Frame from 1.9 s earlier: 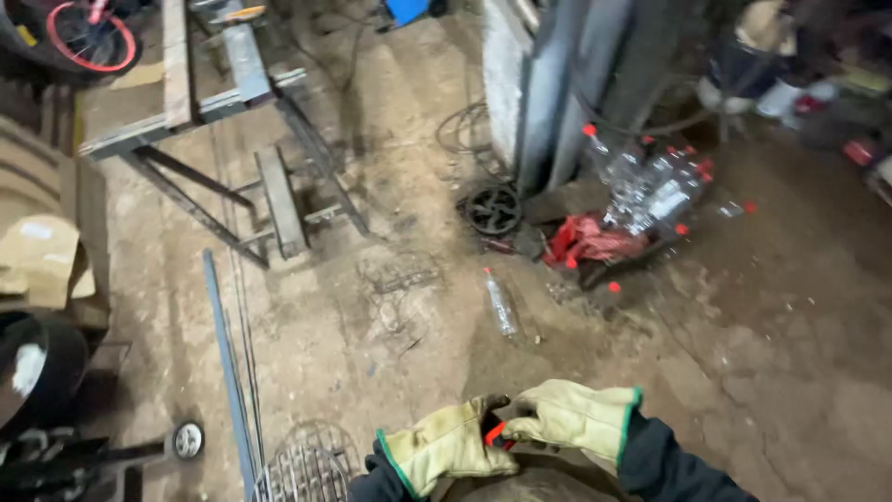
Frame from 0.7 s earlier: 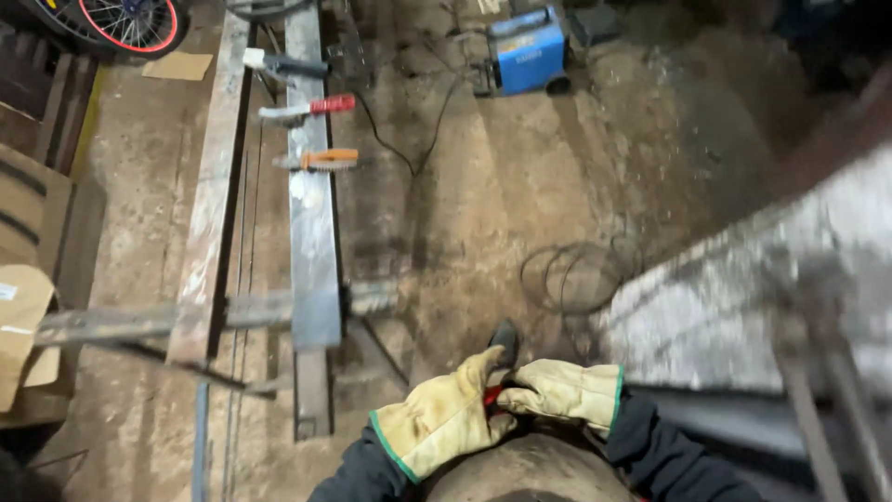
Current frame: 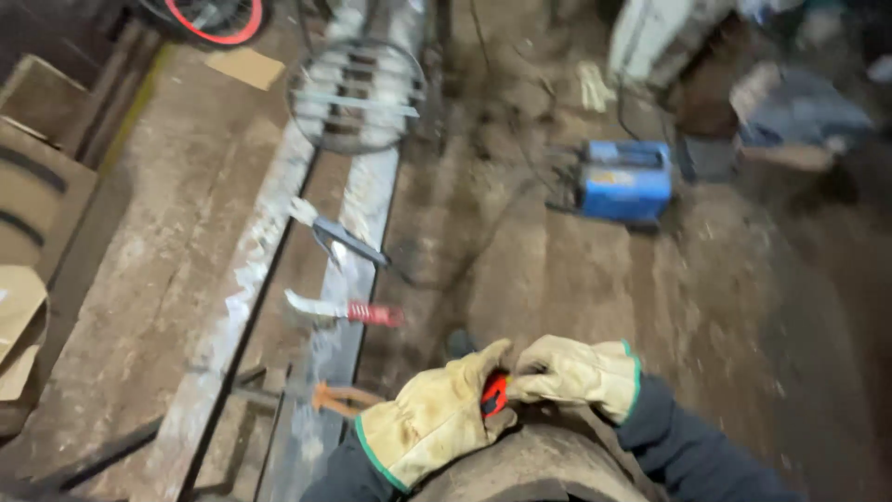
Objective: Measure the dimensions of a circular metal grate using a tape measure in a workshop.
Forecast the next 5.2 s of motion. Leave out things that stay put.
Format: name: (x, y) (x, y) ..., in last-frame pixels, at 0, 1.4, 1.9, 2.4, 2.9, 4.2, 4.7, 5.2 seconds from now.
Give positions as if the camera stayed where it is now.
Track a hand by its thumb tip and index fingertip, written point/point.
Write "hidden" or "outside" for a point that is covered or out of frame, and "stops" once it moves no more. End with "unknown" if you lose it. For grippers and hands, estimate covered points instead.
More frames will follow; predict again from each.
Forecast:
red tape measure with yellow blade: (495, 393) (445, 159) (452, 157) (460, 149) (460, 148) (460, 149) (528, 154) (532, 152)
left hand: (507, 419)/(499, 340) (440, 202)/(431, 205) (442, 205)/(438, 210) (447, 195)/(447, 202) (450, 195)/(449, 200) (453, 195)/(449, 199) (521, 201)/(517, 207) (528, 202)/(524, 207)
right hand: (517, 393)/(528, 386) (549, 76)/(552, 74) (535, 84)/(533, 84) (527, 97)/(523, 91) (527, 94)/(522, 90) (528, 97)/(523, 94) (520, 82)/(517, 88) (523, 93)/(522, 93)

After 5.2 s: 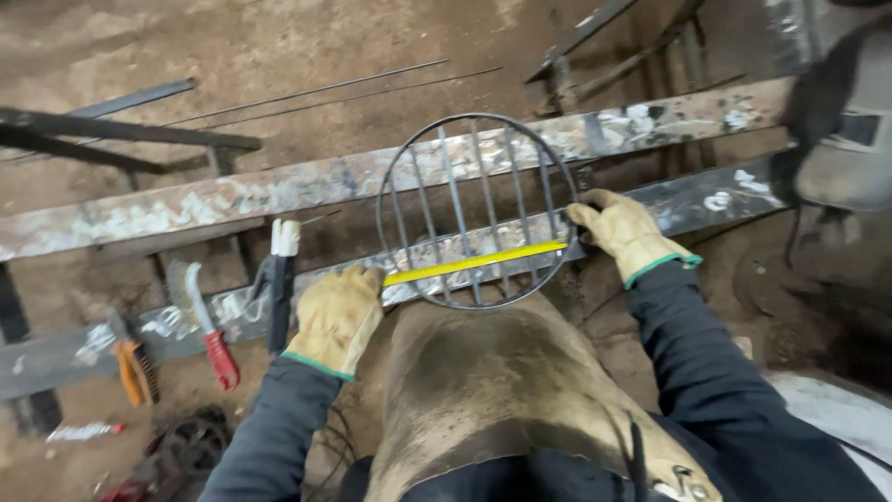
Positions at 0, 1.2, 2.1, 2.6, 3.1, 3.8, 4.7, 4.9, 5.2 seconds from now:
red tape measure with yellow blade: (457, 265) (458, 269) (455, 273) (455, 273) (452, 247) (461, 232) (449, 236) (451, 237) (445, 218)
left hand: (369, 292)/(374, 285) (367, 295)/(376, 287) (365, 299)/(375, 284) (364, 302)/(376, 279) (366, 278)/(370, 267) (377, 261)/(383, 246) (362, 265)/(366, 255) (360, 264)/(367, 253) (347, 254)/(354, 237)
right hand: (570, 210)/(582, 205) (578, 204)/(582, 201) (578, 203)/(583, 200) (577, 204)/(584, 200) (591, 192)/(589, 192) (562, 213)/(567, 193) (564, 212)/(570, 203) (566, 212)/(570, 202) (571, 214)/(592, 182)

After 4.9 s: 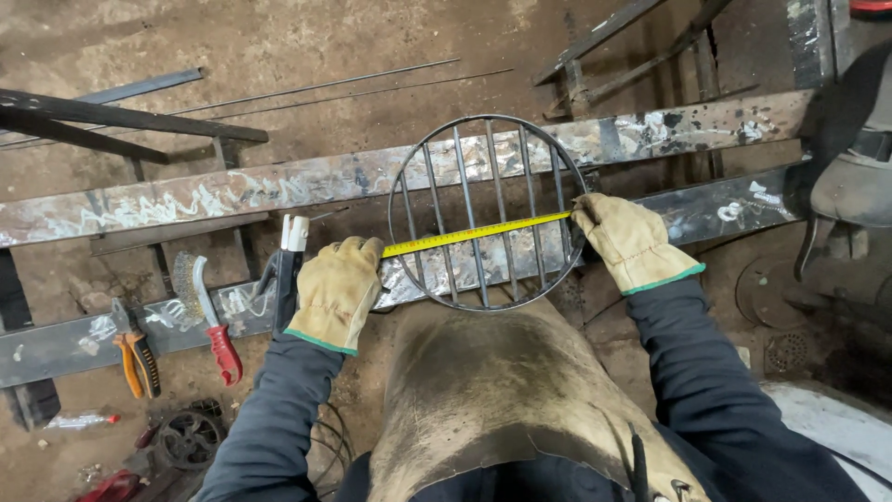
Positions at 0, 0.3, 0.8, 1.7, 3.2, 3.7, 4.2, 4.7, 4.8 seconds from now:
red tape measure with yellow blade: (460, 237) (455, 218) (454, 206) (455, 206) (426, 173) stops
left hand: (368, 262)/(375, 250) (356, 251)/(363, 234) (351, 238)/(359, 223) (354, 235)/(360, 221) (322, 204)/(335, 188) stops
right hand: (576, 215)/(581, 205) (581, 217)/(603, 186) (584, 224)/(595, 205) stops

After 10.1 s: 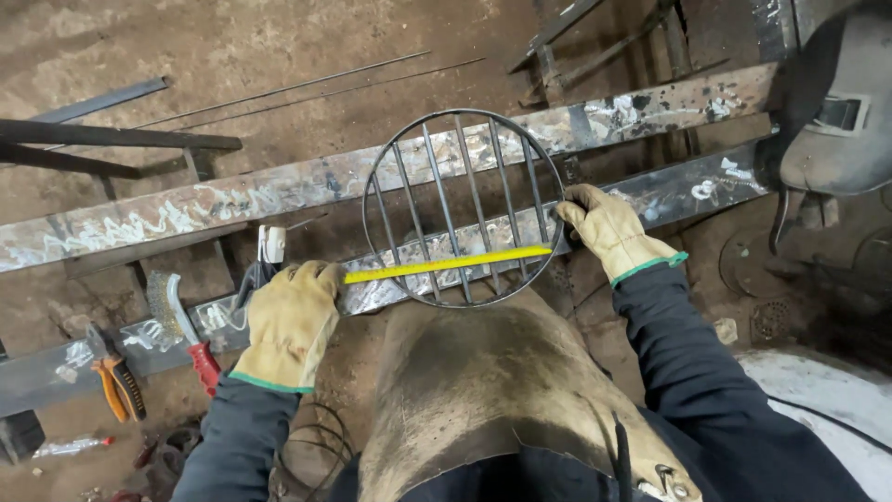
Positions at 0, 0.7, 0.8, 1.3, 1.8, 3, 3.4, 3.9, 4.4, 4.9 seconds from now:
red tape measure with yellow blade: (429, 266) (433, 274) (433, 275) (432, 280) (434, 283) (431, 284) stops
left hand: (327, 288)/(335, 270) (335, 299)/(344, 282) (334, 300)/(343, 283) (333, 311)/(345, 291) (336, 321)/(348, 289) (332, 320)/(346, 293) (330, 319)/(343, 290) (328, 319)/(342, 297) stops

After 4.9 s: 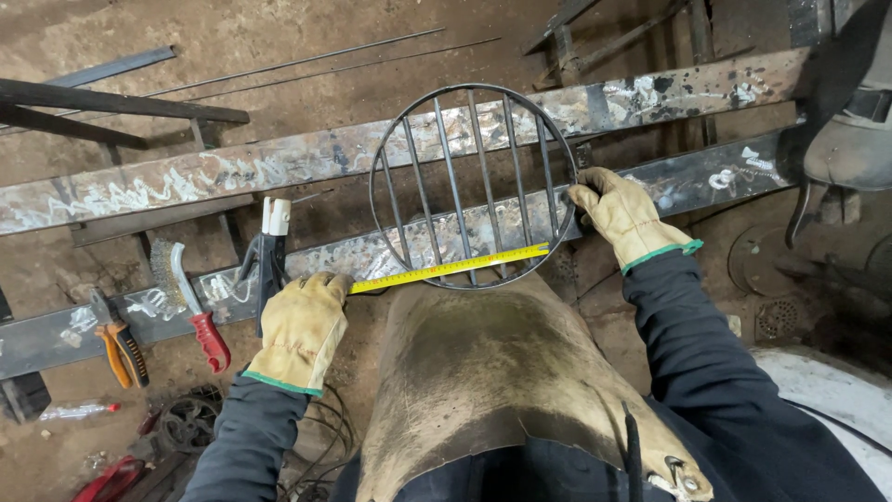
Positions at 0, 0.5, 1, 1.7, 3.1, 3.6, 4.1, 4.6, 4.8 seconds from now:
red tape measure with yellow blade: (432, 272) (443, 239) (453, 227) (457, 226) (444, 183) (443, 181) (442, 178) stops
left hand: (331, 300)/(344, 281) (344, 271)/(354, 254) (355, 258)/(364, 243) (359, 256)/(368, 243) (345, 214)/(351, 196) (345, 213)/(349, 199) (343, 211)/(351, 194) (343, 210)/(353, 195) (344, 208)/(346, 191)

